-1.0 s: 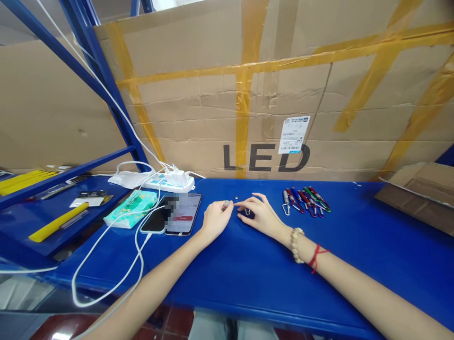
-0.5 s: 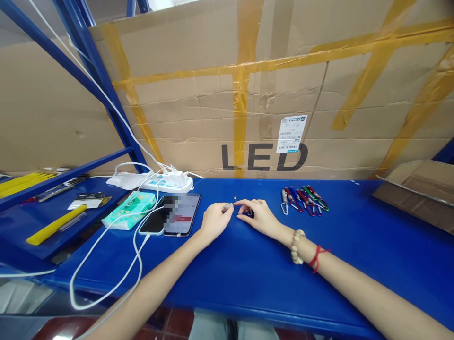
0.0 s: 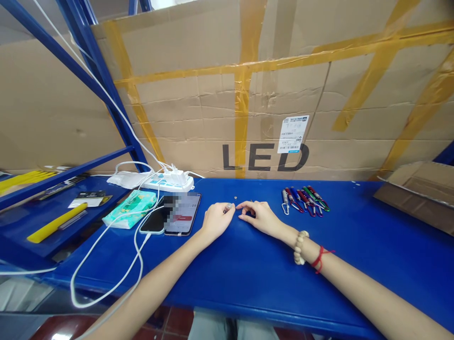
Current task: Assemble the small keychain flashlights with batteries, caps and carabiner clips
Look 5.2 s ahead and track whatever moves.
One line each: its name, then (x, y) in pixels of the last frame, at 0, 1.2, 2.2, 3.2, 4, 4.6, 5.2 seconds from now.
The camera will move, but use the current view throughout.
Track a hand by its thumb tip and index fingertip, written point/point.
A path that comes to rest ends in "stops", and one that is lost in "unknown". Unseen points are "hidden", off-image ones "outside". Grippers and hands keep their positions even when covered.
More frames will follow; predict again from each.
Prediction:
left hand: (232, 205)/(227, 218) (235, 213)/(235, 224) (234, 216)/(235, 225) (234, 206)/(227, 217) stops
right hand: (239, 216)/(236, 210) (240, 212)/(235, 214) (237, 215)/(234, 215) (233, 220)/(230, 197) (242, 209)/(233, 198) (242, 209)/(236, 200) (239, 210)/(238, 201)

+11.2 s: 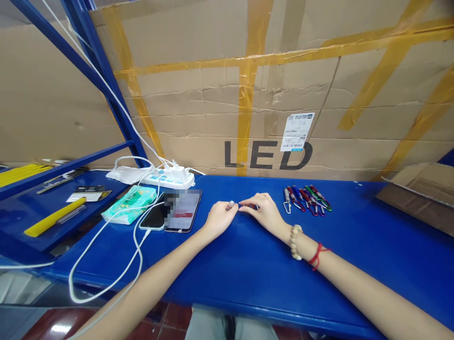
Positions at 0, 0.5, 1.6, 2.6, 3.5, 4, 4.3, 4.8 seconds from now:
left hand: (237, 204)/(230, 216) (237, 204)/(230, 216) (234, 211)/(234, 222) (232, 212)/(234, 221) (234, 199)/(228, 214) (237, 204)/(229, 216) (238, 205)/(229, 217) (239, 209)/(231, 221)
right hand: (239, 208)/(239, 206) (240, 206)/(239, 206) (240, 209)/(236, 209) (240, 212)/(234, 212) (251, 204)/(248, 200) (249, 206)/(248, 206) (250, 201)/(249, 203) (242, 204)/(241, 207)

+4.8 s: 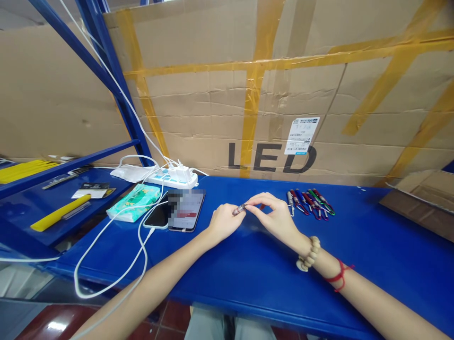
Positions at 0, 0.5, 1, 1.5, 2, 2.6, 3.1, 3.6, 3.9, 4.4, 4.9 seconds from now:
silver mini flashlight body: (237, 211) (238, 211) (243, 211) (245, 215) (247, 216) (238, 200) (237, 200) (239, 203) (238, 203) (236, 201) (234, 199)
silver carabiner clip: (258, 214) (257, 214) (261, 214) (259, 212) (257, 210) (258, 213) (254, 211) (251, 213) (250, 214) (252, 210) (251, 208)
small flashlight end cap: (243, 206) (247, 204) (253, 206) (252, 214) (253, 215) (240, 194) (239, 195) (241, 194) (240, 193) (236, 193) (235, 190)
left hand: (243, 210)/(235, 222) (247, 207)/(240, 220) (249, 210)/(248, 216) (249, 216)/(248, 220) (249, 217)/(250, 221) (241, 198)/(238, 210) (242, 198)/(236, 211) (250, 206)/(241, 210) (250, 207)/(241, 208) (250, 201)/(242, 205) (247, 201)/(239, 203)
right hand: (247, 205)/(246, 208) (250, 204)/(249, 207) (256, 206)/(256, 209) (256, 212)/(258, 221) (255, 214)/(262, 228) (258, 213)/(260, 209) (258, 211)/(258, 215) (253, 211)/(246, 212) (252, 211)/(248, 212) (255, 208)/(252, 209) (255, 209)/(249, 205)

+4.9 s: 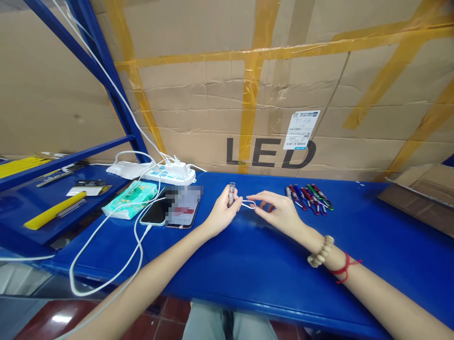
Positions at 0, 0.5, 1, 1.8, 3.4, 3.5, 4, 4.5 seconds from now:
silver mini flashlight body: (231, 195) (234, 198) (236, 200) (233, 197) (235, 201) stops
silver carabiner clip: (248, 204) (248, 211) (249, 212) (247, 205) (247, 213) stops
small flashlight end cap: (232, 186) (235, 188) (238, 191) (234, 188) (238, 190) (238, 191) stops
left hand: (245, 197)/(237, 199) (246, 202)/(239, 203) (249, 206)/(241, 206) (245, 200)/(238, 201) (246, 204)/(238, 205) (246, 205)/(239, 206) stops
right hand: (253, 205)/(246, 201) (246, 212)/(244, 208) (244, 215)/(244, 213) (248, 202)/(253, 201) (246, 216)/(243, 217) (246, 217)/(247, 222) (247, 218)/(247, 223) (247, 214)/(248, 223)

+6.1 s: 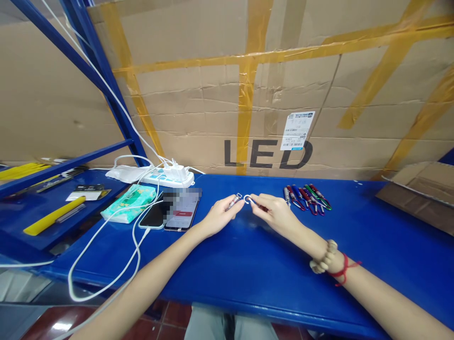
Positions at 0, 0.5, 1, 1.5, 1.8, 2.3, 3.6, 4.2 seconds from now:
silver mini flashlight body: (233, 202) (238, 211) (235, 208) (237, 218) (254, 202) (287, 192) (290, 191) (298, 190)
silver carabiner clip: (249, 199) (247, 201) (246, 203) (252, 216) hidden hidden hidden hidden
small flashlight end cap: (239, 196) (244, 206) (241, 204) hidden hidden hidden hidden hidden
left hand: (246, 204)/(235, 212) (251, 214)/(240, 219) (242, 212)/(234, 218) (243, 222)/(238, 217) (240, 213)/(240, 206) stops
right hand: (251, 204)/(247, 205) (251, 205)/(245, 199) (248, 211)/(240, 193) (243, 219)/(235, 204) (260, 207)/(258, 207) (286, 196)/(291, 193) (292, 192)/(295, 194) (291, 190)/(303, 184)

